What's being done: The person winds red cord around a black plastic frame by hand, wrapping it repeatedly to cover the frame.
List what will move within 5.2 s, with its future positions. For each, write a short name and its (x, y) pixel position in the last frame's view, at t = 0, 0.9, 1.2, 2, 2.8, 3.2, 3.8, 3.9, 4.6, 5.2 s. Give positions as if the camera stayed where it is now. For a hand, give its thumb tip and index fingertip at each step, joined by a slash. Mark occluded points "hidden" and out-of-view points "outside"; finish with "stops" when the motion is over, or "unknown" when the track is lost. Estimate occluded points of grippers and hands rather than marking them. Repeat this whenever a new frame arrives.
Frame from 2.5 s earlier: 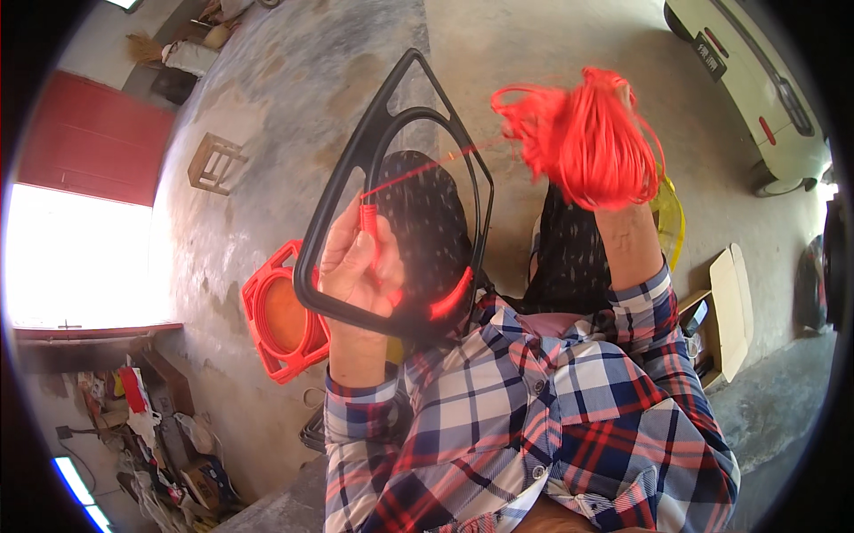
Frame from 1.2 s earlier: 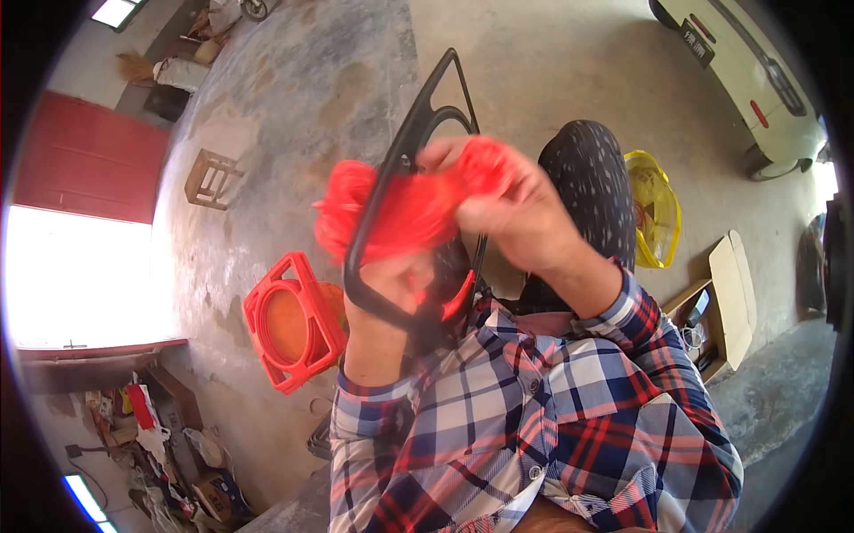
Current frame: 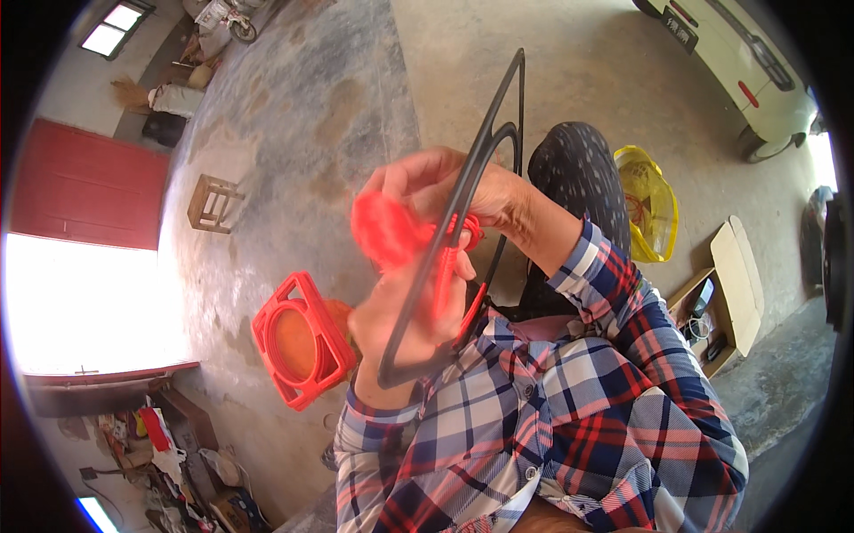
black plastic frame: (460, 224) (406, 221) (386, 229) (443, 227) (380, 232) (373, 230) (485, 233) (440, 223) (384, 226) (459, 231)
red cord bundle: (400, 232) (432, 200) (499, 198) (395, 246) (569, 167) (491, 249) (429, 287) (404, 258) (591, 136) (411, 202)
left hand: (415, 272)/(446, 242) (394, 271)/(375, 212) (349, 262)/(343, 223) (370, 256)/(413, 228) (335, 261)/(330, 229) (313, 262)/(355, 245) (408, 275)/(436, 237) (376, 264)/(403, 229) (353, 266)/(345, 222) (407, 279)/(423, 229)
right hand: (401, 213)/(394, 212) (491, 153)/(456, 125) (489, 170)/(500, 147) (399, 213)/(370, 198) (580, 120)/(544, 126) (493, 259)/(500, 234) (411, 260)/(397, 255) (427, 235)/(402, 210) (611, 95)/(575, 88) (398, 177)/(399, 181)

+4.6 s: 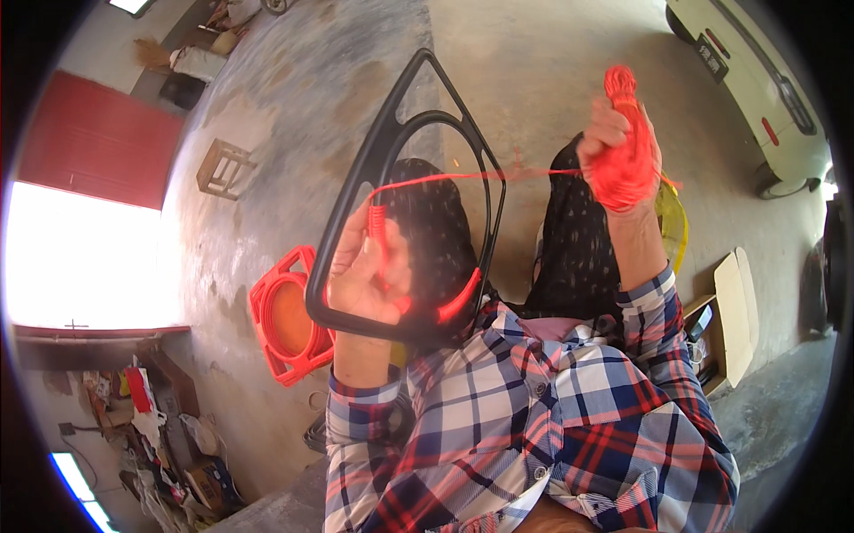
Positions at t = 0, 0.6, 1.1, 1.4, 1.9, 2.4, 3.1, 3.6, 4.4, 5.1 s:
black plastic frame: (410, 207) (490, 219) (425, 213) (478, 211) (438, 205) (432, 206) (409, 206) (417, 202) (494, 215) (436, 205)
red cord bundle: (622, 147) (441, 186) (502, 221) (461, 198) (403, 238) (542, 152) (560, 197) (490, 247) (429, 235) (391, 222)
left hand: (374, 243)/(369, 198) (435, 260)/(452, 213) (377, 237)/(417, 219) (420, 238)/(445, 204) (403, 250)/(413, 198) (384, 262)/(403, 188) (343, 205)/(379, 233) (359, 212)/(407, 220) (401, 231)/(471, 215) (417, 247)/(408, 198)
right hand: (644, 111)/(613, 99) (432, 159)/(431, 163) (489, 222)/(503, 202) (449, 185)/(445, 179) (481, 239)/(443, 194) (606, 124)/(556, 99) (575, 151)/(545, 167) (472, 234)/(488, 212) (437, 197)/(423, 201) (453, 261)/(434, 201)

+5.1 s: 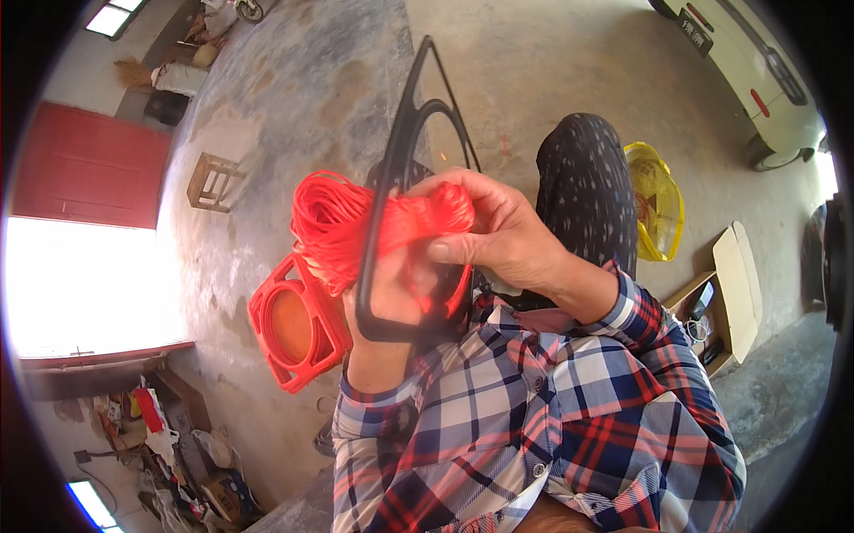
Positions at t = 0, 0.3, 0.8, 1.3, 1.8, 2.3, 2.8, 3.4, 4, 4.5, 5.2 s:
black plastic frame: (420, 203) (397, 204) (407, 202) (493, 216) (418, 198) (405, 205) (497, 210) (417, 200) (421, 200) (446, 196) (411, 200)
red cord bundle: (374, 224) (531, 170) (456, 234) (434, 269) (419, 200) (474, 219) (392, 244) (381, 238) (502, 119) (459, 208) (385, 228)
left hand: (403, 248)/(392, 197) (365, 254)/(360, 186) (360, 234)/(387, 203) (377, 244)/(451, 227) (403, 255)/(394, 202) (362, 231)/(375, 199) (398, 244)/(466, 223) (402, 253)/(382, 196) (378, 241)/(369, 188) (398, 231)/(405, 184) (414, 244)/(372, 186)
right hand: (440, 259)/(417, 199) (569, 125)/(527, 106) (436, 207)/(442, 202) (404, 223)/(385, 208) (473, 214)/(459, 162) (471, 195)/(465, 178) (411, 207)/(394, 204) (467, 282)/(426, 230) (548, 111)/(532, 86) (427, 174)/(427, 170) (461, 272)/(425, 214)

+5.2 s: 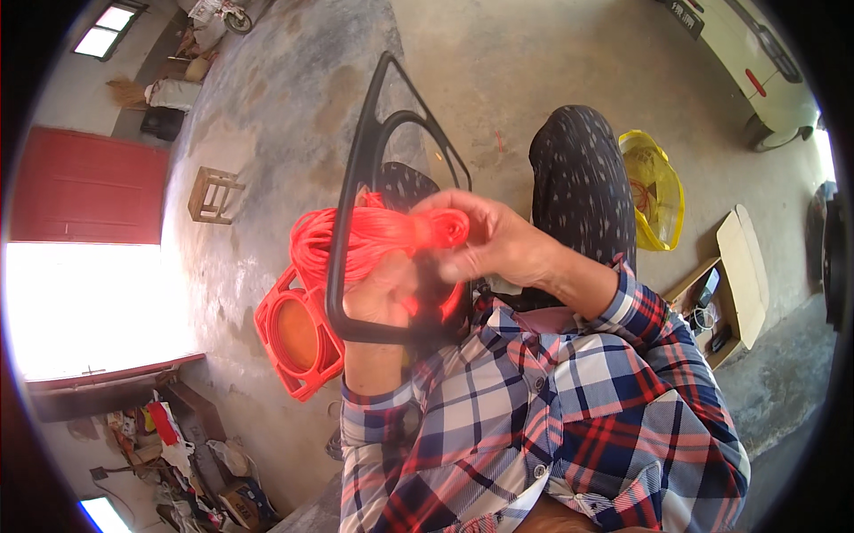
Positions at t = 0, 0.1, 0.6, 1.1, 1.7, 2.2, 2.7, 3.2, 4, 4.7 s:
black plastic frame: (398, 211) (408, 206) (400, 211) (409, 212) (424, 207) (471, 211) (408, 204) (382, 219) (379, 216) (391, 216)
red cord bundle: (374, 240) (384, 237) (475, 202) (434, 228) (446, 228) (411, 258) (402, 225) (537, 175) (492, 254) (487, 249)
left hand: (403, 255)/(360, 198) (407, 256)/(366, 195) (363, 249)/(352, 205) (371, 247)/(366, 202) (386, 240)/(405, 204) (364, 259)/(413, 221) (371, 255)/(375, 199) (315, 276)/(307, 230) (306, 240)/(342, 219) (340, 241)/(375, 220)
right hand: (451, 280)/(414, 223) (442, 257)/(421, 201) (500, 193)/(468, 151) (447, 232)/(428, 189) (421, 179)/(413, 184) (372, 204)/(361, 208) (458, 222)/(435, 165) (549, 122)/(517, 130) (467, 239)/(478, 222) (466, 239)/(472, 213)

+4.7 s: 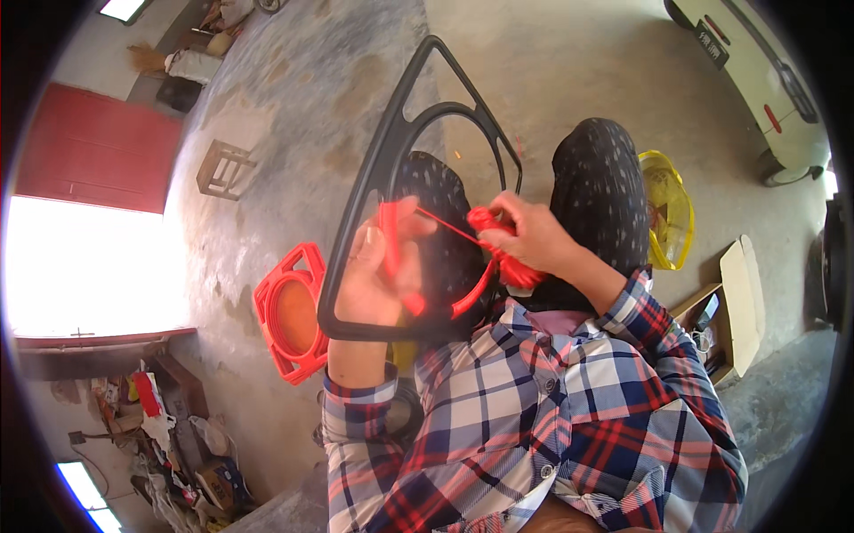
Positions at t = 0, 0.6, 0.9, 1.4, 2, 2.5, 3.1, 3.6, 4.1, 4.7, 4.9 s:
black plastic frame: (420, 203) (488, 203) (435, 197) (409, 204) (432, 205) (454, 197) (435, 197) (493, 180) (509, 216) (480, 209) (449, 219)
red cord bundle: (504, 249) (423, 231) (388, 230) (597, 170) (480, 231) (397, 221) (547, 156) (544, 134) (511, 187) (471, 182) (515, 165)
left hand: (366, 221)/(403, 205) (381, 226)/(442, 207) (415, 247)/(394, 184) (362, 240)/(353, 196) (379, 239)/(388, 195) (385, 245)/(400, 196) (410, 252)/(393, 186) (470, 290)/(463, 227) (455, 322)/(452, 274) (430, 308)/(437, 298) (422, 302)/(409, 275)
right hand: (485, 237)/(494, 211) (430, 193)/(408, 174) (469, 245)/(442, 189) (606, 128)/(574, 130) (460, 199)/(463, 183) (459, 212)/(433, 176) (579, 110)/(531, 101) (554, 77)/(512, 71) (495, 130)/(470, 127) (512, 177)/(506, 173) (560, 141)/(529, 139)

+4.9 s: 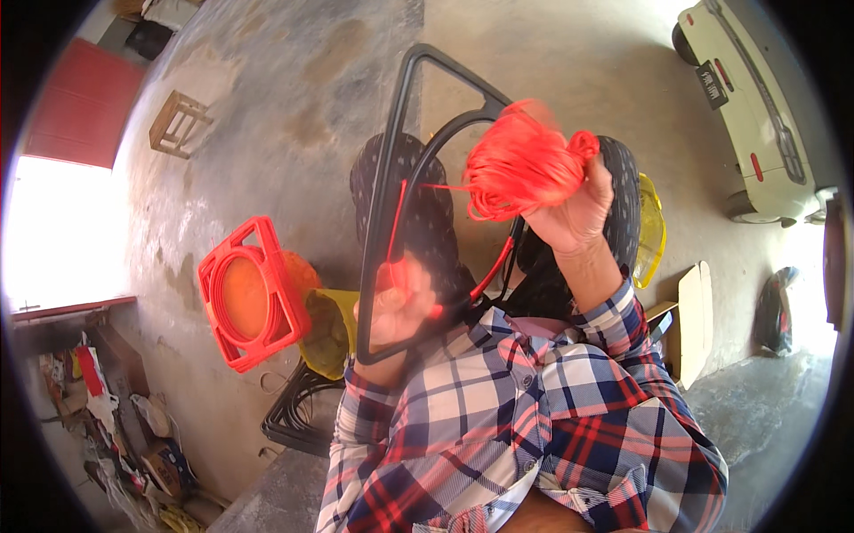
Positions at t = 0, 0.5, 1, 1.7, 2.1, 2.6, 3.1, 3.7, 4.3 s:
black plastic frame: (443, 207) (448, 202) (446, 210) (469, 200) (453, 208) (483, 213) (499, 215) (466, 209) (460, 204)
red cord bundle: (527, 163) (494, 217) (468, 241) (555, 131) (524, 144) (467, 200) (464, 194) (532, 266) (554, 189)
left hand: (402, 294)/(391, 263) (373, 260)/(410, 245) (371, 205)/(396, 190) (405, 211)/(408, 199) (394, 221)/(397, 212) (436, 228)/(444, 186) (448, 256)/(457, 204) (418, 222)/(410, 190) (415, 220)/(409, 203)
right hand: (579, 149)/(547, 138) (532, 150)/(491, 179) (497, 180)/(462, 191) (612, 111)/(592, 99) (579, 117)/(558, 103) (455, 174)/(457, 155) (473, 141)/(445, 143) (567, 248)/(509, 230) (575, 153)/(554, 156)

